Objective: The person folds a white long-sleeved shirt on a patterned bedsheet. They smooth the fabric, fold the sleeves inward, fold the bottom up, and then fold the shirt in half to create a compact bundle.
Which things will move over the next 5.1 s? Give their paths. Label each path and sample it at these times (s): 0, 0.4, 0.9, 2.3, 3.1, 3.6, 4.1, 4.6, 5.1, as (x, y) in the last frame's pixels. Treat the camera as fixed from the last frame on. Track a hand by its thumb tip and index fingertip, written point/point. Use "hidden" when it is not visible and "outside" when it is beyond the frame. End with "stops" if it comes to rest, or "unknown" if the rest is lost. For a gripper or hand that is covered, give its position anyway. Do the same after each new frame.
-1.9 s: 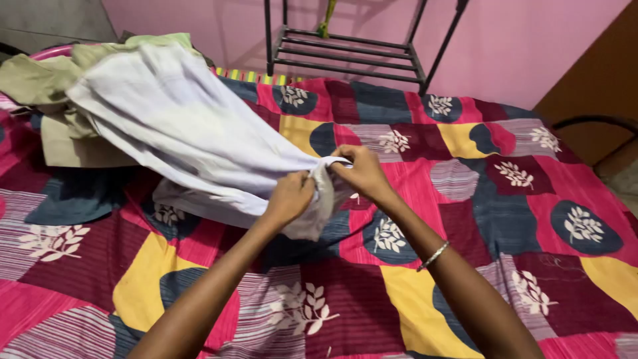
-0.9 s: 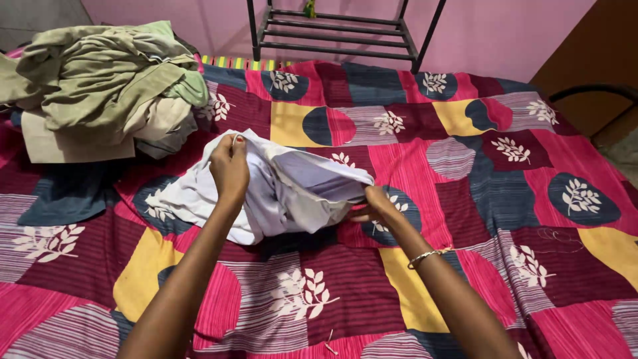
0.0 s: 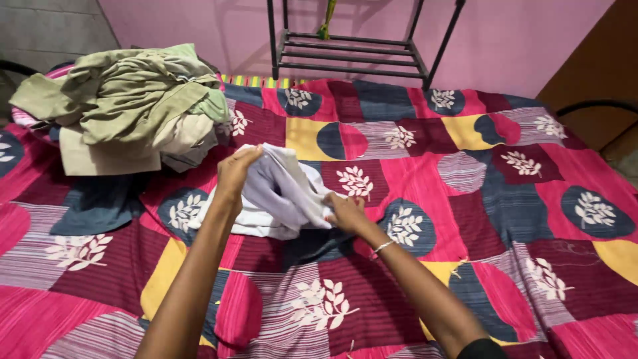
white long-sleeved shirt: (277, 192) (282, 179) (314, 157) (325, 187) stops
left hand: (260, 152)/(263, 149) (224, 156)/(222, 139) (239, 122)/(239, 130) (273, 241)/(280, 223) (257, 248)/(258, 241) (366, 252)/(358, 247) (363, 275)/(369, 266) (275, 256)/(275, 240) (278, 249)/(283, 237)
right hand: (329, 220)/(329, 202) (369, 155)/(363, 146) (432, 104)/(434, 98) (389, 256)/(386, 238) (384, 259)/(383, 244) (375, 258)/(375, 251) (381, 254)/(380, 243) (365, 273)/(360, 253) (390, 247)/(388, 239)

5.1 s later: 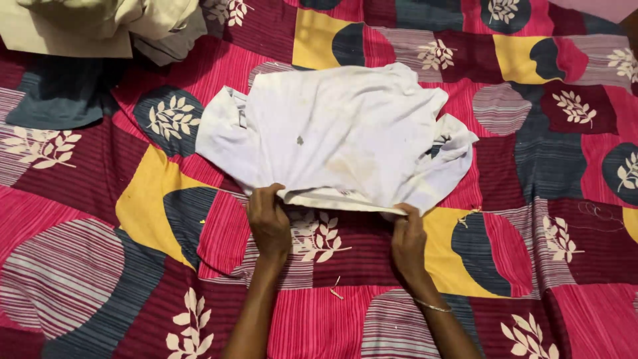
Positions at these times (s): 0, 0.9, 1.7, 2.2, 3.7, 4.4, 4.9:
white long-sleeved shirt: (337, 138) (342, 179) (346, 181) (350, 183) (341, 198) (345, 206) (350, 209)
left hand: (272, 200)/(278, 187) (271, 160)/(273, 149) (316, 178)/(317, 169) (334, 223)/(339, 215) (295, 201)/(299, 202) (263, 179)/(267, 161) (268, 206)/(262, 196)
right hand: (399, 215)/(399, 205) (331, 198)/(337, 172) (346, 182)/(341, 175) (302, 148)/(314, 146) (350, 92)/(356, 78) (441, 145)/(441, 144) (520, 112)/(524, 115)

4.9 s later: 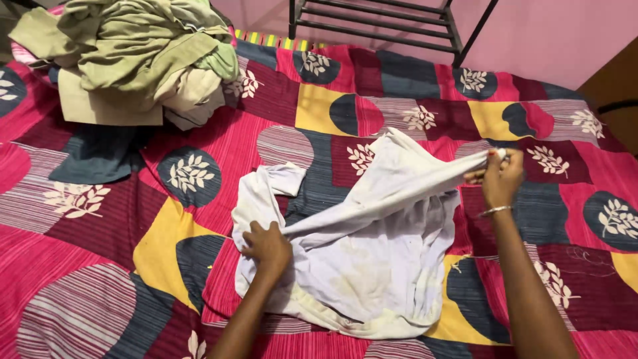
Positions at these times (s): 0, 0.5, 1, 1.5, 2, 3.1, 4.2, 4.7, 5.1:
white long-sleeved shirt: (354, 239) (364, 222) (369, 186) (363, 187) (351, 35) (313, 134) (353, 173) (356, 186) (354, 193)
left hand: (280, 238)/(274, 230) (274, 168)/(263, 165) (273, 165)/(270, 163) (276, 158)/(290, 157) (247, 23)/(233, 13) (239, 134)/(233, 135) (276, 207)/(274, 187) (269, 242)/(274, 226) (258, 237)/(265, 218)
right hand: (495, 149)/(499, 152) (522, 140)/(522, 139) (446, 179)/(457, 165) (394, 185)/(393, 178) (408, 36)/(415, 28) (384, 130)/(394, 122) (468, 220)/(471, 214) (495, 252)/(499, 250) (480, 260)/(485, 254)

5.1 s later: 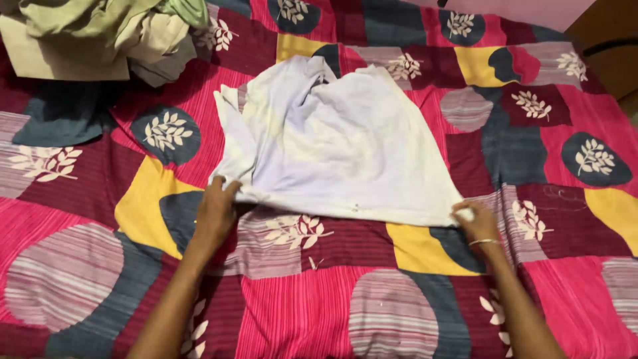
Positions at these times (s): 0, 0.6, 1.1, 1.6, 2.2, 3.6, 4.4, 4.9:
white long-sleeved shirt: (332, 150) (348, 160) (344, 163) (345, 167) (344, 164) (344, 164) (339, 169) (327, 164)
left hand: (235, 197)/(240, 178) (222, 223)/(237, 200) (251, 243)/(243, 235) (249, 258)/(236, 253) (287, 258)/(289, 254) (317, 210)/(291, 192) (211, 198)/(204, 202) (200, 193)/(196, 198)
right hand: (457, 210)/(462, 205) (505, 226)/(511, 222) (467, 236)/(471, 228) (462, 259)/(454, 252) (489, 245)/(501, 238) (434, 214)/(457, 200) (276, 187)/(267, 189) (281, 242)/(292, 206)

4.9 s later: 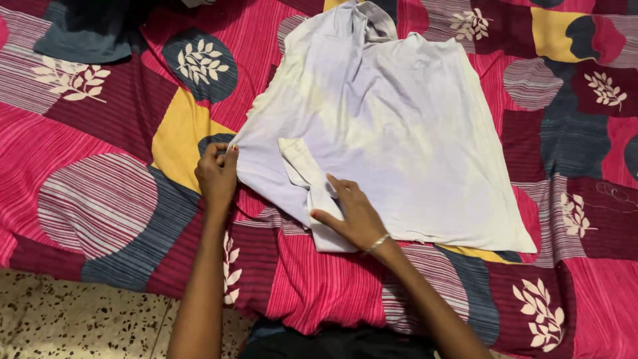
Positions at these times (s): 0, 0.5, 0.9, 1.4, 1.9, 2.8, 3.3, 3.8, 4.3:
white long-sleeved shirt: (379, 138) (375, 144) (381, 144) (364, 144) (360, 149) (368, 115) (372, 121) (366, 135) (362, 125)
left hand: (234, 148)/(229, 152) (234, 151)/(230, 152) (243, 124)/(239, 148) (246, 124)/(238, 120) (335, 54)/(336, 48) outside (318, 41)/(302, 29) (321, 50)/(300, 67) outside
right hand: (317, 215)/(331, 178) (282, 224)/(274, 213) (301, 169)/(294, 167) (363, 137)/(374, 113) (419, 76)/(427, 68) (484, 57)/(490, 60) (509, 37)/(519, 37) (489, 80)/(497, 76) (480, 92)/(489, 90)

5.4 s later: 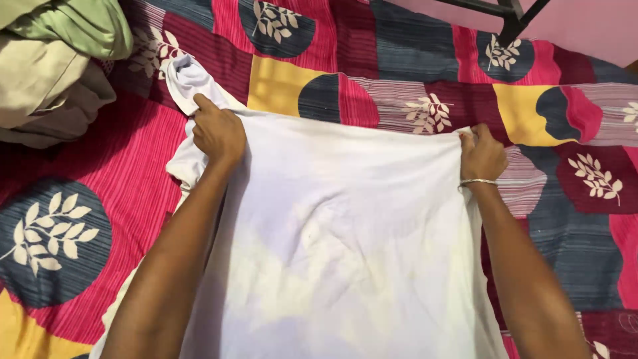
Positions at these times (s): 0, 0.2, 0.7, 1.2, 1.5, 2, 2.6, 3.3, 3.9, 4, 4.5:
white long-sleeved shirt: (324, 239) (320, 241) (325, 240) (324, 247) (317, 251) (323, 268) (316, 297) (322, 313) (321, 308) (321, 303) (329, 295)
left hand: (221, 113)/(205, 105) (219, 114)/(207, 108) (320, 160)/(319, 142) (320, 167)/(307, 140) (335, 183)/(316, 155) (331, 202)/(312, 171) (257, 282)/(231, 248) (179, 264)/(153, 253) (118, 226)/(115, 230) (157, 196)/(148, 211) (152, 164)/(142, 162)
right hand: (462, 133)/(473, 132) (456, 142)/(465, 142) (396, 178)/(404, 153) (428, 158)/(444, 141) (390, 210)/(403, 185) (436, 207)/(457, 185) (440, 266)/(470, 243) (342, 304)/(372, 270) (277, 296)/(301, 257) stops

